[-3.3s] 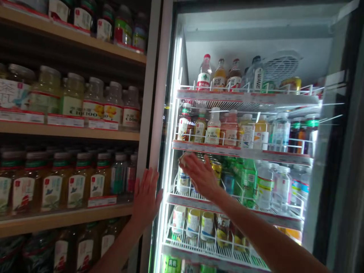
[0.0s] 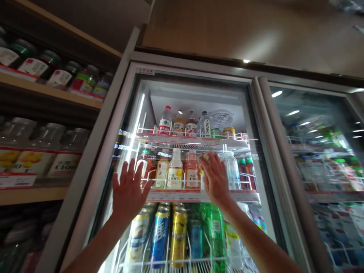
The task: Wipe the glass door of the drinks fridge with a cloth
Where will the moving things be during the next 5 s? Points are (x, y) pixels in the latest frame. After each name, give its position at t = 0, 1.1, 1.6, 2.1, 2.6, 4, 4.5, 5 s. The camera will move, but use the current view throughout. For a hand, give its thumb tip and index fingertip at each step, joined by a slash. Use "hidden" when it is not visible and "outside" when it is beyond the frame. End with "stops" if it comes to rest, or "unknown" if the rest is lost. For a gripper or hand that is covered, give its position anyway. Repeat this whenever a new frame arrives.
crumpled beige cloth: (204, 160) (214, 136) (182, 138) (138, 145) (137, 137) hidden hidden (220, 154)
left hand: (149, 181)/(143, 162) (151, 159)/(146, 144) (152, 159)/(146, 145) (120, 167)/(115, 147) (109, 162)/(104, 142) (156, 161)/(151, 145) stops
right hand: (212, 168)/(207, 155) (210, 146)/(209, 136) (186, 148)/(181, 137) (144, 153)/(134, 142) (139, 155)/(129, 145) unknown

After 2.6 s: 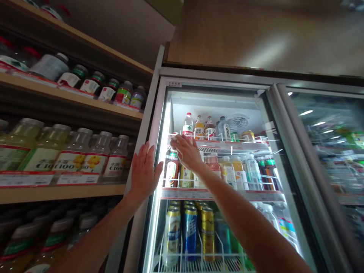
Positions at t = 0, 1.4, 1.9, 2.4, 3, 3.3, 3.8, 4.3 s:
crumpled beige cloth: (175, 141) hidden hidden (247, 156) (228, 166) (221, 170) (233, 159) (243, 162)
left hand: (161, 162)/(155, 146) (192, 162)/(186, 148) (193, 161)/(186, 148) (193, 162)/(187, 148) (193, 168)/(187, 153) (193, 171)/(187, 155) (192, 177)/(187, 161) (192, 178)/(187, 162)

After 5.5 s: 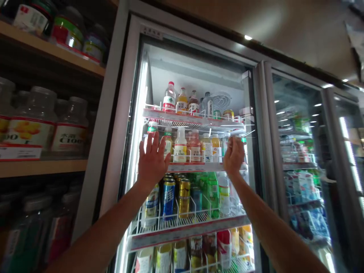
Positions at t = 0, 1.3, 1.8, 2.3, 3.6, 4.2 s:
crumpled beige cloth: hidden (223, 134) (195, 142) (159, 157) (172, 164) (196, 174)
left hand: (170, 153)/(165, 136) (167, 158)/(164, 142) (165, 166)/(161, 149) (145, 203)/(146, 184) (150, 173)/(144, 154) (180, 169)/(176, 151)

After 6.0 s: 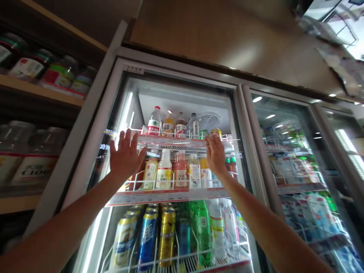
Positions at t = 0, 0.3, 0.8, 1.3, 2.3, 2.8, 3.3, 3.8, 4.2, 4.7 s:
crumpled beige cloth: (210, 139) (221, 136) (189, 142) (189, 151) hidden hidden (148, 128) (143, 130) (138, 132) (182, 156)
left hand: (146, 146)/(139, 132) (145, 147)/(138, 132) (146, 150)/(141, 135) (186, 156)/(190, 146) (181, 145)/(182, 134) (172, 144)/(173, 135) (162, 141)/(164, 129) unknown
right hand: (211, 148)/(207, 138) (214, 138)/(214, 130) (189, 150)/(191, 135) (207, 151)/(213, 138) (216, 158)/(220, 148) (216, 159)/(219, 149) stops

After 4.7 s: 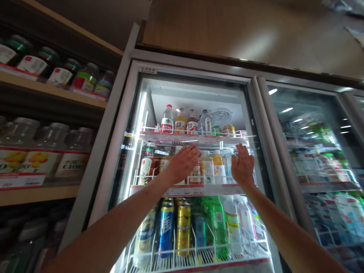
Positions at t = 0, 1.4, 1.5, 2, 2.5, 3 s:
crumpled beige cloth: (196, 152) (185, 150) (180, 149) (153, 148) stops
left hand: (187, 153)/(192, 144) (176, 149)/(179, 140) (171, 151)/(175, 142) (155, 164)/(159, 152) (162, 171)/(169, 161) (158, 168)/(162, 154)
right hand: (233, 156)/(235, 145) (236, 156)/(235, 146) (235, 157)/(235, 147) (232, 157)/(233, 148) (223, 163)/(225, 152) (224, 163)/(225, 152)

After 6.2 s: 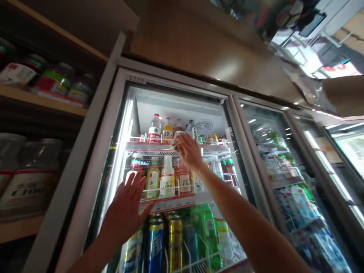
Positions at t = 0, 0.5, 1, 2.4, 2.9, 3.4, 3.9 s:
crumpled beige cloth: (177, 142) (184, 155) (203, 167) (196, 203) (242, 201) (245, 209) (247, 217)
left hand: (155, 203)/(148, 177) (155, 203)/(148, 178) (154, 203)/(148, 178) (162, 212)/(154, 189) (177, 252)/(179, 225) (181, 254)/(179, 226) (182, 251)/(180, 225)
right hand: (181, 149)/(176, 140) (193, 159)/(188, 149) (208, 174)/(203, 164) (213, 200)/(207, 187) (231, 212)/(230, 196) unknown

